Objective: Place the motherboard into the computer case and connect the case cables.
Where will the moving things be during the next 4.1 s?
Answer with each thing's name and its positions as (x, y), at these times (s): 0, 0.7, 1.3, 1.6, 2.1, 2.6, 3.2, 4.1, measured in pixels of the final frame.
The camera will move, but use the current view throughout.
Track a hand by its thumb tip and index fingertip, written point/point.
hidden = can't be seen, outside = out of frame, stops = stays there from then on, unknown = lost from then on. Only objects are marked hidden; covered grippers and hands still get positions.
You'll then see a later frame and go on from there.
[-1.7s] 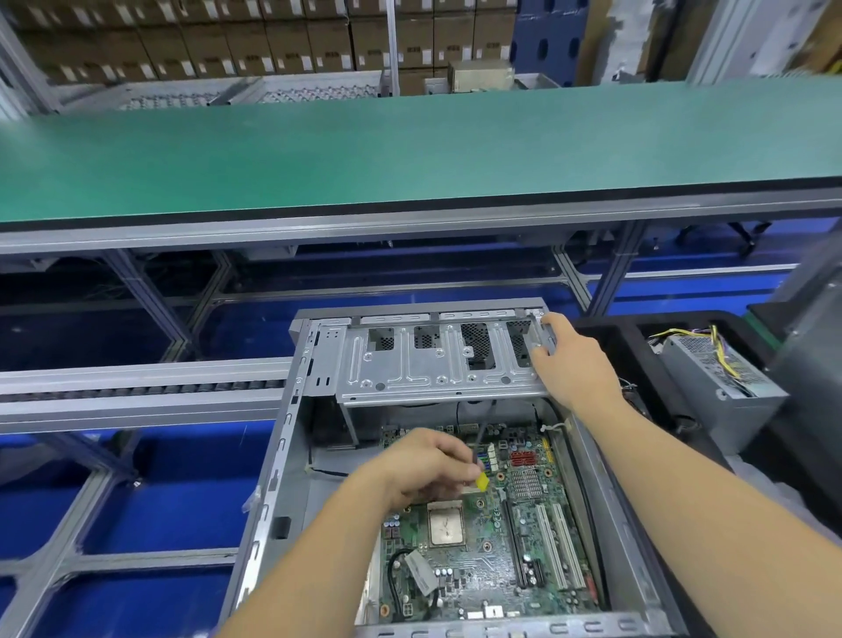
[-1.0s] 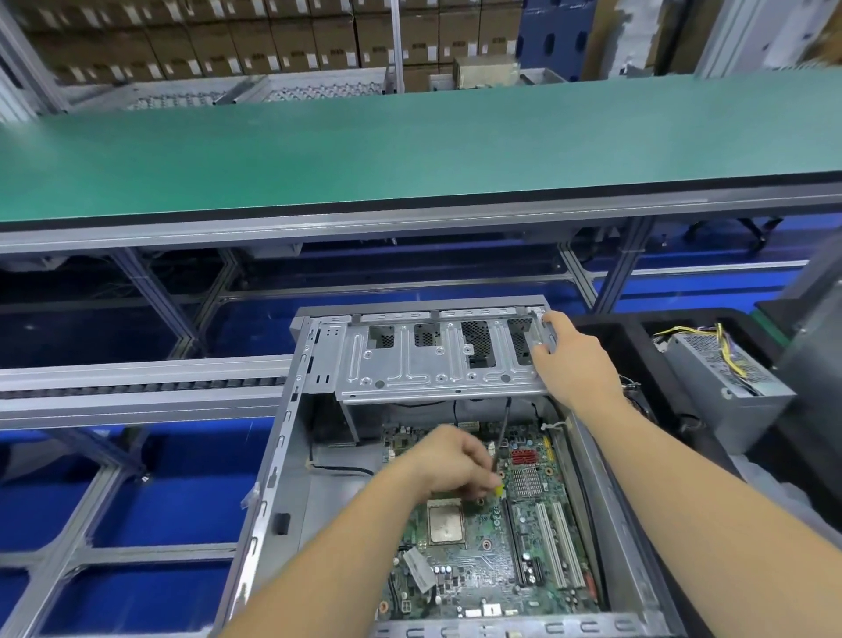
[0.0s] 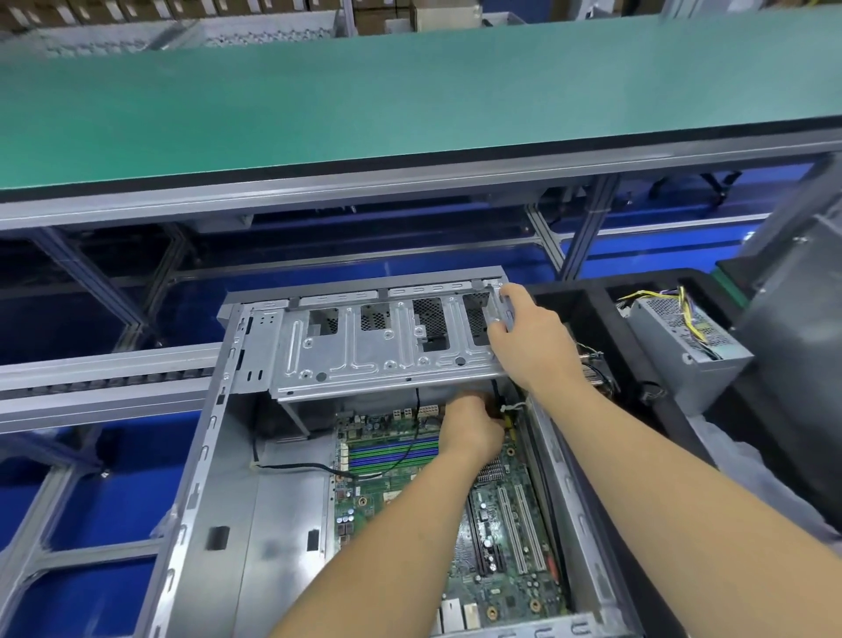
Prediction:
left hand: (495, 421)/(491, 418) (505, 416)/(498, 407) (488, 413)/(495, 413) (485, 416)/(494, 417) (486, 414)/(498, 408) stops

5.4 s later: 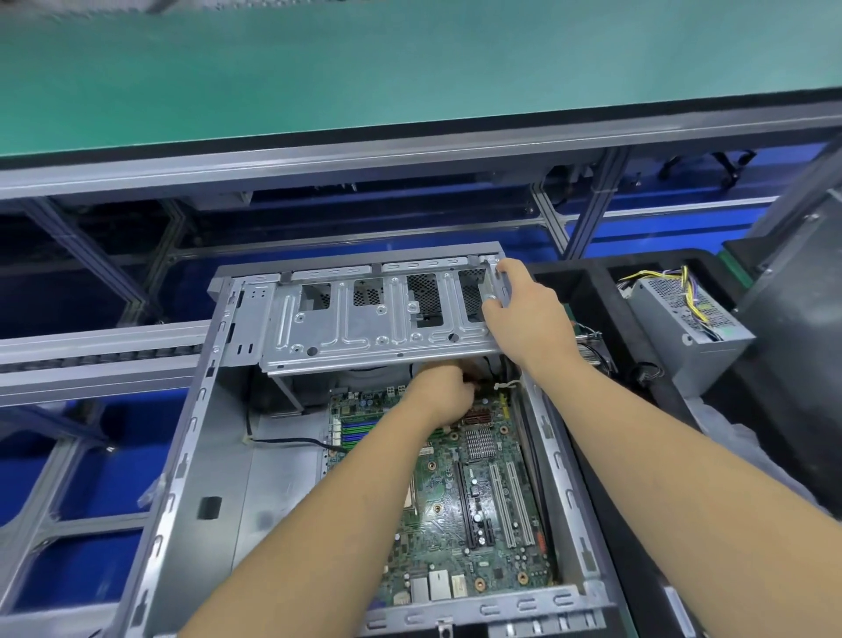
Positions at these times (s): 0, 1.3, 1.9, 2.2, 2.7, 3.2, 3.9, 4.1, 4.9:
thick black cable with orange connector: (535, 476) (535, 476) (531, 453) (511, 461) (512, 466) (433, 402) (446, 421) (446, 419) (455, 417)
left hand: (471, 383)/(466, 395) (500, 514)/(506, 505) (543, 483)/(541, 488) (520, 490)/(510, 493) (523, 520)/(521, 520) (425, 407)/(429, 408) (457, 479)/(465, 472) (457, 470)/(457, 475) (456, 475)/(468, 463)
right hand: (495, 298)/(501, 262) (505, 333)/(510, 301) (507, 336)/(509, 302) (507, 335)/(509, 301) (506, 334)/(509, 297) (433, 418)/(453, 440) (447, 496)/(463, 492) (450, 478)/(469, 489) (442, 393)/(465, 416)

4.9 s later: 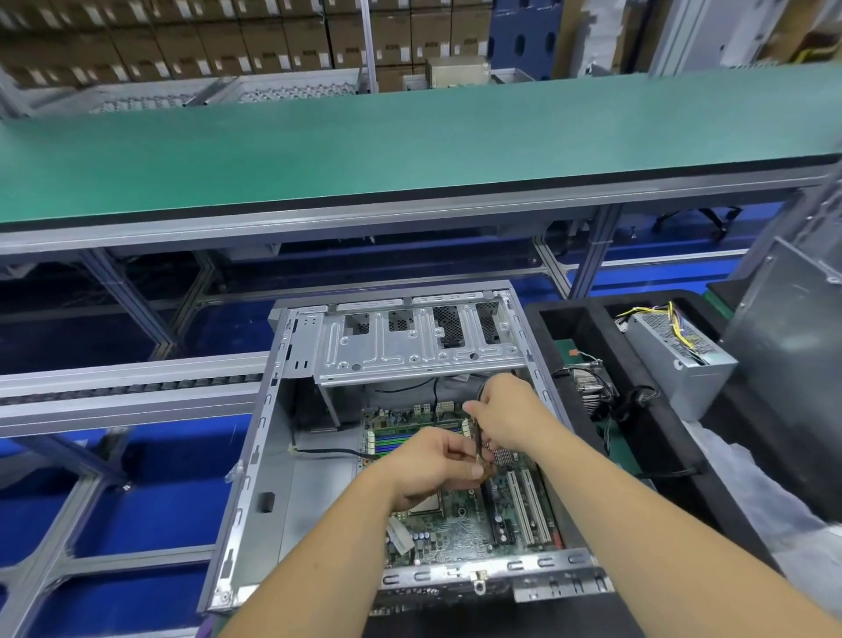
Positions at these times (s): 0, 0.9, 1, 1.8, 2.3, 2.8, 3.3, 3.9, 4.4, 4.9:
thick black cable with orange connector: (476, 428) (503, 467) (507, 464) (533, 467) (534, 467) (542, 470) (541, 467) (545, 465) stops
left hand: (479, 476)/(489, 467) (521, 507)/(522, 491) (528, 508)/(530, 492) (554, 541)/(553, 531) (561, 540)/(558, 530) (567, 540)/(557, 526) (556, 537)/(544, 535) (551, 538)/(527, 533) (549, 536)/(527, 537) (542, 534)/(530, 531)
right hand: (466, 403)/(487, 421) (490, 447)/(505, 455) (485, 430)/(509, 442) (506, 324)/(528, 357) (513, 319)/(530, 355) stops

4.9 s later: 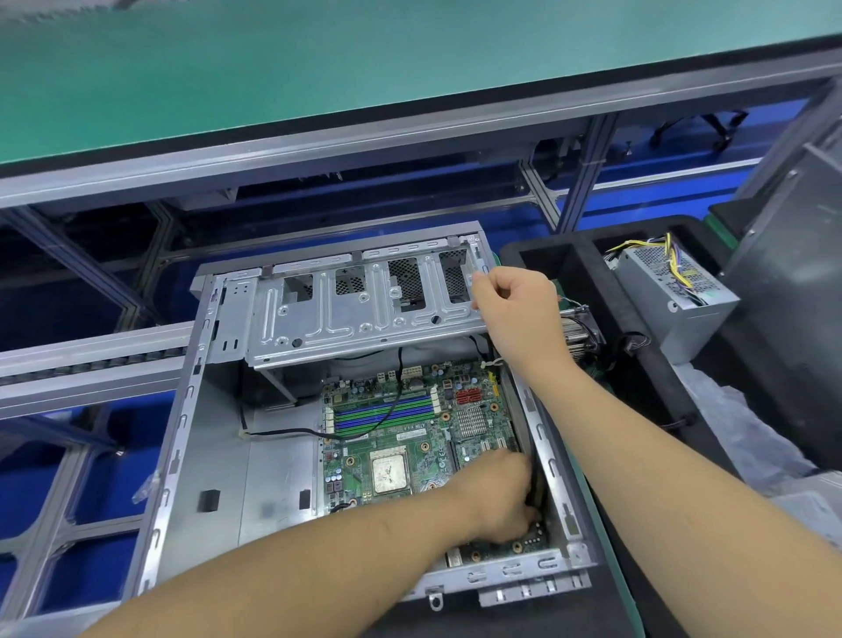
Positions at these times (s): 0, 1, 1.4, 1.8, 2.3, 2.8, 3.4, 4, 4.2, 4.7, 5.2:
thick black cable with orange connector: (525, 441) (517, 420) stops
thin black case cable: (321, 434) (321, 434) (321, 434) (357, 408) (340, 391) (328, 384) stops
left hand: (518, 504)/(504, 507) (365, 491)/(361, 490) (362, 503)/(345, 506) (324, 441)/(327, 413) (298, 400)/(309, 403) (271, 386)/(273, 419) (270, 391)/(284, 390) (275, 414)/(267, 422) (282, 414)/(274, 422) (290, 413)/(294, 423) (289, 410)/(294, 416)
right hand: (482, 273)/(498, 313) (453, 303)/(476, 332) (375, 442)/(384, 440) (360, 439)/(355, 408) (358, 386)/(335, 398) (332, 363)/(337, 371) (360, 382)/(365, 389) (342, 386)/(340, 384) (340, 384)/(336, 382) (339, 390)/(338, 396) (343, 396)/(339, 404)

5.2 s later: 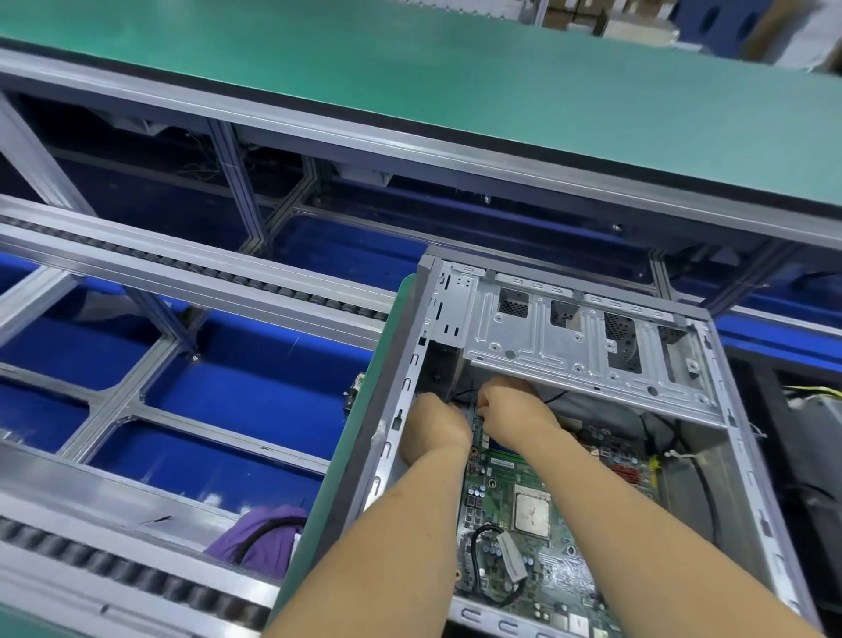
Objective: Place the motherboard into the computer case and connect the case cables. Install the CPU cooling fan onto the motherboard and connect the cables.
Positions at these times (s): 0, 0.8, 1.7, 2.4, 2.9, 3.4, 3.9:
thin black case cable: (463, 393) (440, 459) (426, 436) stops
CPU cooling fan with heatsink: (762, 463) (762, 463) (740, 460) outside (679, 436) (587, 399) (608, 425)
loose black cable with white tag: hidden hidden hidden outside (724, 533) (536, 484) (497, 440)
left hand: (443, 406)/(440, 413) (569, 372)/(557, 401) (758, 441)/(758, 425) outside (691, 524)/(685, 326) (594, 473)/(574, 337) (507, 403)/(515, 409)
right hand: (493, 416)/(494, 422) (586, 404)/(591, 440) (732, 481)/(704, 417) outside (679, 480)/(645, 336) (594, 480)/(591, 356) (599, 489)/(615, 398)

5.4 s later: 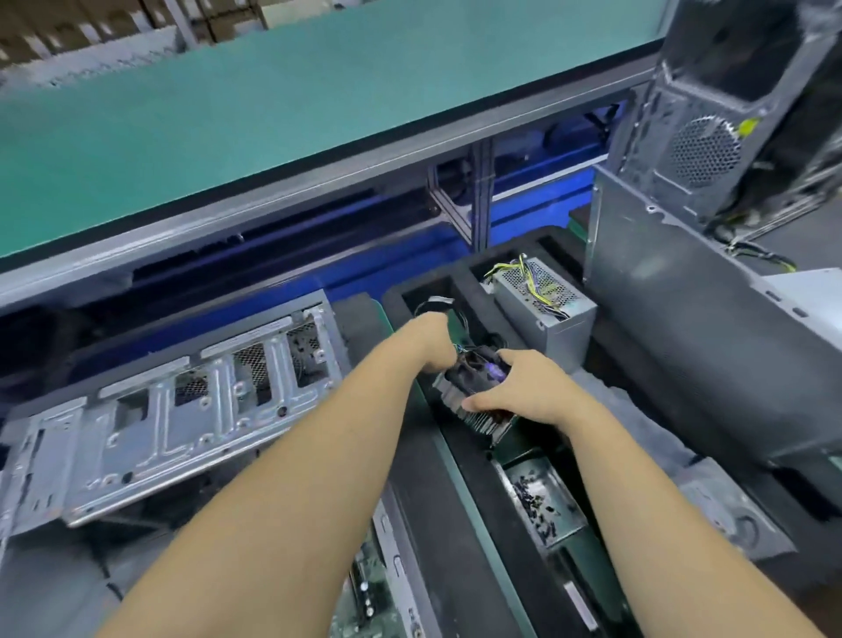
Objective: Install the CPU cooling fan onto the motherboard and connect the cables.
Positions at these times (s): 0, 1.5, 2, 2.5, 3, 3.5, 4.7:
CPU cooling fan with heatsink: (482, 388) (258, 579) (254, 581) (252, 583) (252, 588) stops
loose black cable with white tag: (445, 312) (395, 343) stops
left hand: (438, 350)/(439, 330) (177, 611)/(193, 615) (172, 616)/(208, 559) (171, 628)/(168, 628) outside outside outside
right hand: (462, 407)/(487, 387) (280, 630)/(250, 504) (277, 629)/(244, 507) (275, 630)/(241, 511) outside/(239, 517) outside/(236, 519) (321, 469)/(339, 485)

